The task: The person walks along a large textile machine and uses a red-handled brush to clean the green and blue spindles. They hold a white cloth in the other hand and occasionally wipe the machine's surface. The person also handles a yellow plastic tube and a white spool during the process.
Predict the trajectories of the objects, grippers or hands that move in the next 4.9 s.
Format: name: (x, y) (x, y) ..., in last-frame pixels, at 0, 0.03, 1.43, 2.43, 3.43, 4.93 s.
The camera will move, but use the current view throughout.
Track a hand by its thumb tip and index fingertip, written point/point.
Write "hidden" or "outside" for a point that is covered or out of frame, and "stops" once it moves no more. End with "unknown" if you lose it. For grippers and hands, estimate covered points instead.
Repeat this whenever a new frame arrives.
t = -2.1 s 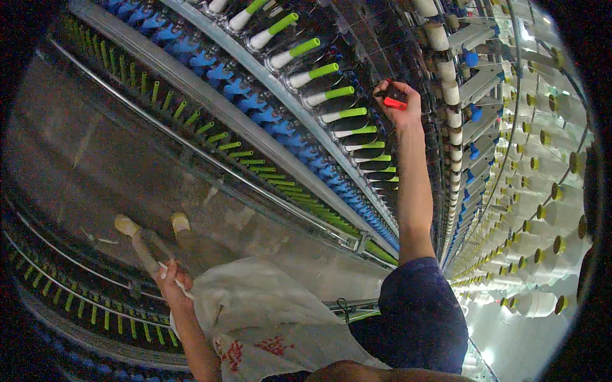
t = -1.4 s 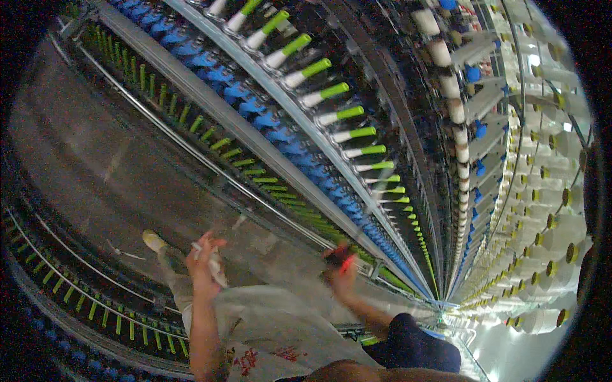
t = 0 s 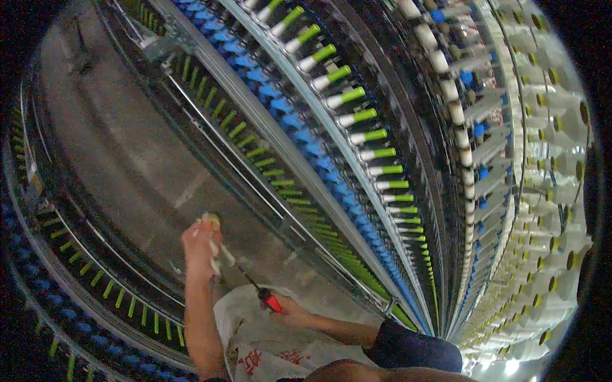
red-handled cleaning tool: (270, 300) (266, 297) (194, 73) outside (94, 9) hidden
white fiber wad: (212, 254) (205, 253) (91, 99) (60, 73) hidden outside
left hand: (206, 223)/(214, 229) (193, 218)/(201, 227) (95, 76)/(104, 80) (64, 62)/(64, 65) unknown
right hand: (277, 310)/(267, 295) (271, 308)/(261, 293) (177, 86)/(191, 73) outside (92, 13)/(107, 4) unknown

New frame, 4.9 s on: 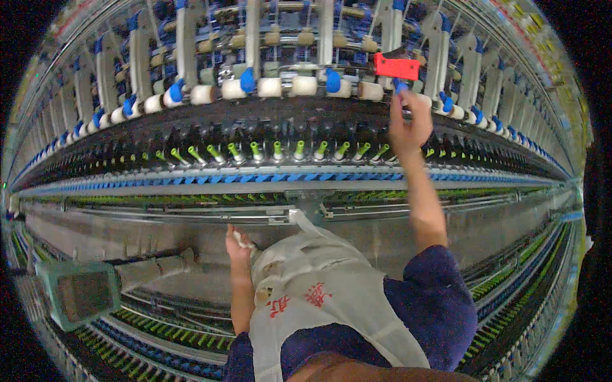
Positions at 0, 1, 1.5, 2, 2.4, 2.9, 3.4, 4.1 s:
white fiber wad: (243, 242) (243, 191) (203, 214) (208, 247) (123, 277) hidden hidden hidden
clear lint box flap: (84, 294) (84, 294) (84, 294) (74, 286) (65, 320) (85, 291) (59, 276) (59, 276)
left hand: (228, 223)/(235, 229) (238, 174)/(247, 179) (179, 230)/(199, 219) (102, 281)/(102, 278) (130, 298)/(133, 298) (130, 274)/(133, 273) (202, 53)/(206, 43) (231, 26)/(239, 7)
right hand: (387, 99)/(390, 92) (257, 191)/(262, 187) (196, 222)/(197, 215) (201, 245)/(204, 246) (116, 271)/(119, 275) (221, 236)/(220, 240) (328, 239)/(326, 241) (292, 218)/(292, 219)

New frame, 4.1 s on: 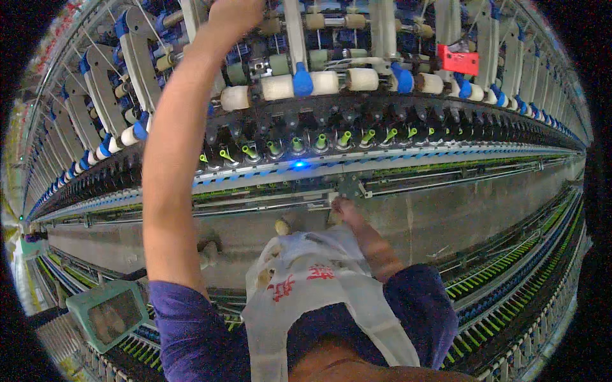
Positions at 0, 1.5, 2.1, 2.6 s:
green bobbin with white yarn: (297, 145) (233, 201) (217, 208) (232, 203)
left hand: (251, 4)/outside (265, 224)/(219, 166) (247, 235)/(195, 183) (261, 219)/(221, 176)
right hand: (335, 201)/(335, 201) (298, 206)/(278, 217) (262, 204)/(253, 184) (250, 199)/(255, 204)

